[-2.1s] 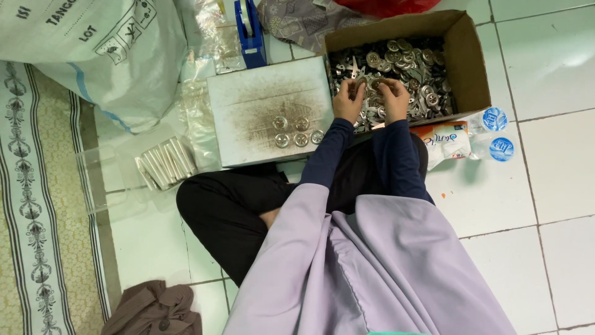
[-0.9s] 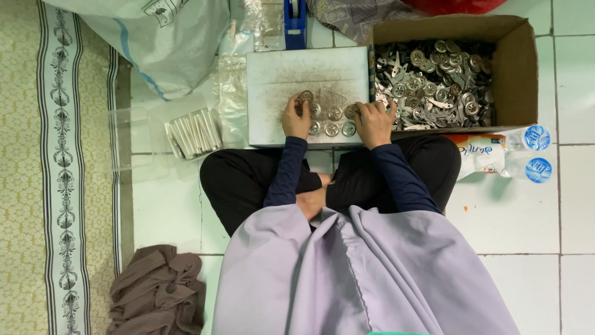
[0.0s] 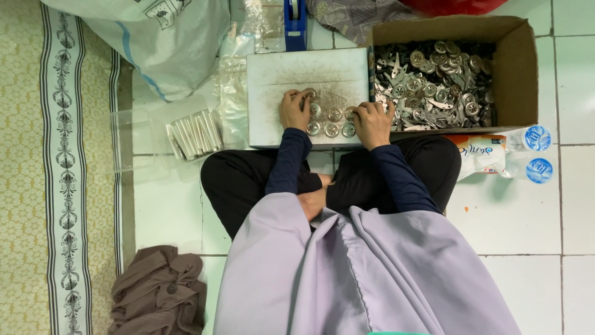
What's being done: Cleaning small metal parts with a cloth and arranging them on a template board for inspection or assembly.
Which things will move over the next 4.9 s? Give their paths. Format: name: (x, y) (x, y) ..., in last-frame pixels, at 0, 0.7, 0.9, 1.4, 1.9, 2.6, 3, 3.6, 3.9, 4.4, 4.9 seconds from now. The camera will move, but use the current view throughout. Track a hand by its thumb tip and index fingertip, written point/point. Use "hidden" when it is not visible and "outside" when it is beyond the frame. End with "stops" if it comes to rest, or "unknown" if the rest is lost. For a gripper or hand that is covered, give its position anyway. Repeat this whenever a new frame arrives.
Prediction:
round metal disc: hidden hidden hidden hidden hidden (376, 80) (329, 90) (331, 99) stops
round metal disc: hidden hidden hidden hidden hidden (398, 78) (388, 77) (347, 99) stops
left hand: (308, 97)/(306, 94) (383, 101)/(388, 94) (406, 98)/(409, 85) (393, 109)/(400, 97) (402, 89)/(403, 77) (371, 85)/(370, 76) (328, 89)/(327, 84) (333, 97)/(327, 90) (325, 96)/(322, 90) (327, 99)/(325, 93) (332, 93)/(328, 81)
right hand: (356, 113)/(355, 111) (424, 79)/(427, 77) (423, 76)/(425, 75) (404, 97)/(413, 91) (414, 89)/(417, 82) (405, 71)/(405, 68) (392, 74)/(392, 69) (350, 97)/(350, 94) (350, 101)/(349, 95) (349, 98)/(347, 91) (398, 81)/(400, 67)

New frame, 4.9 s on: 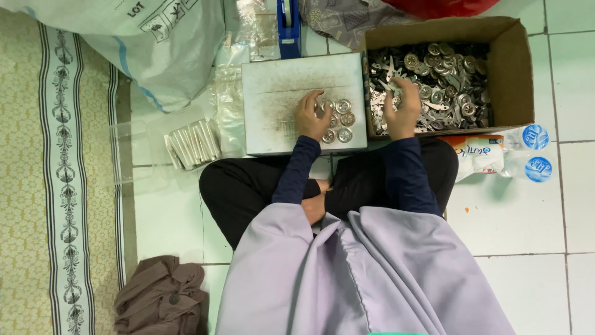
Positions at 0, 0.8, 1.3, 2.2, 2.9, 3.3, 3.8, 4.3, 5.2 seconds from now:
round metal disc: hidden hidden hidden (302, 115) (297, 118) hidden hidden hidden (282, 125)
left hand: (326, 103)/(322, 92) (390, 116)/(395, 104) (395, 89)/(395, 84) (294, 114)/(293, 110) (317, 127)/(309, 108) (311, 128)/(311, 113) (312, 127)/(310, 111) (238, 116)/(225, 104) (251, 133)/(243, 117)
right hand: (390, 90)/(392, 76) (404, 106)/(406, 101) (402, 87)/(409, 80) (341, 125)/(340, 115) (334, 127)/(339, 106) (331, 130)/(339, 106) (331, 129)/(334, 107) (275, 132)/(273, 114) (261, 125)/(256, 116)

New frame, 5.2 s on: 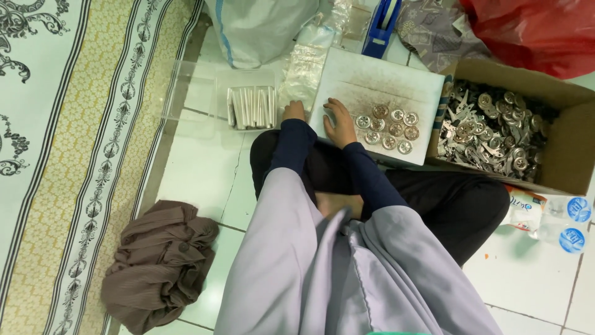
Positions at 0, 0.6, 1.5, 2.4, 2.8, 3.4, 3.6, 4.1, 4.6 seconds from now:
round metal disc: (373, 138) (373, 138) (373, 138) (373, 138) (373, 138) (367, 145) (377, 135) (374, 122) (365, 125)
small clear plastic bag: (302, 79) (324, 86) (378, 135) (361, 126) (328, 124) (331, 114) (340, 122) (355, 131) (359, 136)
left hand: (300, 120)/(299, 102) (329, 106)/(326, 106) (367, 123)/(363, 123) (361, 134)/(357, 137) (309, 116)/(312, 117) (318, 104)/(318, 102) (343, 107)/(341, 106) (360, 117)/(359, 116) (355, 120)/(354, 119)
right hand: (325, 115)/(324, 105) (340, 131)/(338, 127) (395, 124)/(390, 127) (353, 145)/(363, 141) (358, 133)/(361, 121) (362, 153)/(362, 145) (378, 136)/(380, 131) (380, 122)/(384, 121) (371, 129)/(373, 122)

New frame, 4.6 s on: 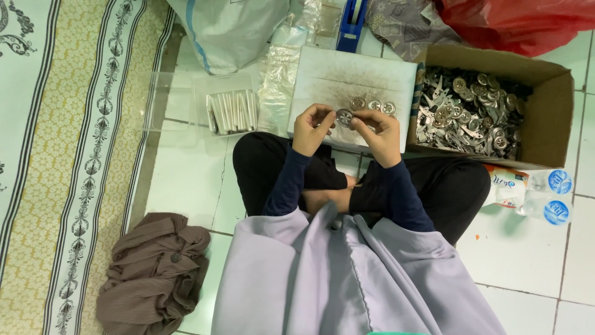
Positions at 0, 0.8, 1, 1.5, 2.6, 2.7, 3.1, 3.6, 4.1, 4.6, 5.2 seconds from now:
round metal disc: (342, 115) (342, 115) (342, 115) (342, 115) (342, 115) (342, 115) (338, 130) (373, 109) (355, 112) hidden hidden
round metal disc: (355, 118) (355, 118) (355, 118) (355, 118) (355, 118) (355, 118) (355, 118) (355, 118) (355, 118) (355, 118) (349, 137)
round metal disc: (344, 117) (350, 128) (352, 131) (348, 125) hidden hidden hidden (287, 126) (290, 126) hidden hidden
small clear plastic bag: (340, 128) (344, 142) (346, 145) (343, 138) (310, 104) (292, 105) (302, 110) (324, 117) (324, 118) (299, 108) (316, 118)
left hand: (335, 113)/(334, 112) (343, 123)/(345, 120) (346, 124)/(350, 121) (339, 120)/(340, 116) (292, 98)/(292, 97) (272, 95)/(273, 93) (306, 92)/(305, 88) (344, 107)/(343, 103) (344, 107)/(344, 104) (288, 88)/(288, 86) (325, 100)/(324, 98)
right hand: (350, 120)/(351, 113) (357, 130)/(356, 120) (357, 131)/(356, 122) (352, 132)/(355, 121) (356, 103)/(352, 100) (341, 113)/(345, 103) (336, 143)/(335, 132) (383, 111)/(396, 96) (362, 114)/(375, 97) (348, 122)/(353, 109) (347, 143)/(346, 139)

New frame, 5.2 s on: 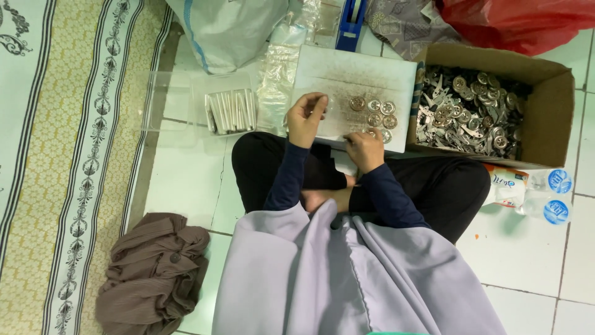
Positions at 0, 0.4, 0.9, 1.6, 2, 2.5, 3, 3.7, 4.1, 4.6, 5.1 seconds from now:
round metal disc: (357, 103) (357, 103) (357, 103) (357, 103) (350, 114) (371, 118) (357, 112) (292, 96) hidden hidden hidden
round metal disc: (374, 105) (374, 105) (374, 105) (374, 105) (374, 105) (374, 105) (374, 105) (374, 105) (355, 123) (385, 114) (374, 110)
round metal disc: (350, 137) (362, 125) (352, 120) hidden hidden hidden hidden hidden hidden hidden hidden
small clear plastic bag: (317, 117) (324, 118) (323, 119) (281, 96) (300, 100) (328, 113) (334, 115) (285, 93) (298, 98) (339, 112) (345, 118)
left hand: (326, 99)/(324, 97) (348, 109)/(348, 107) (346, 109)/(346, 107) (258, 82)/(260, 80) (290, 83)/(290, 81) (338, 100)/(337, 97) (344, 104)/(344, 102) (261, 76)/(263, 72) (278, 76)/(279, 72) (335, 90)/(335, 87) (354, 103)/(353, 100)
right hand: (347, 143)/(346, 138) (368, 125)/(386, 109) (354, 122)/(369, 107) (340, 130)/(358, 111) (334, 140)/(345, 112) (379, 120)/(385, 113) (363, 110)/(369, 105) (344, 127)/(360, 108) (337, 150)/(346, 125) (378, 120)/(391, 108) (378, 110)/(393, 96)

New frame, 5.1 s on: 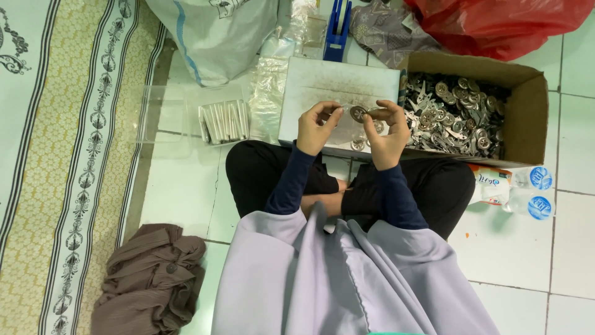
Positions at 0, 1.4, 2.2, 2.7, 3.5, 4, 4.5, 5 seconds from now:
round metal disc: (358, 143) (358, 143) (358, 143) (356, 144) (377, 122) (357, 123) hidden hidden
small clear plastic bag: (335, 124) (341, 120) (345, 125) (309, 106) (336, 124) (342, 124) (292, 103) (322, 121)
left hand: (343, 109)/(341, 106) (341, 97)/(339, 93) (353, 107)/(352, 104) (300, 80)/(300, 77) (361, 108)/(359, 105) (353, 106)/(352, 104) (278, 83)/(278, 82) (341, 103)/(341, 101)
right hand: (365, 115)/(378, 102) (368, 128)/(369, 122) (373, 116)/(386, 104) (347, 151)/(354, 136) (376, 121)/(385, 112) (362, 118)/(368, 112) (360, 156)/(371, 137) (369, 139)/(370, 137)

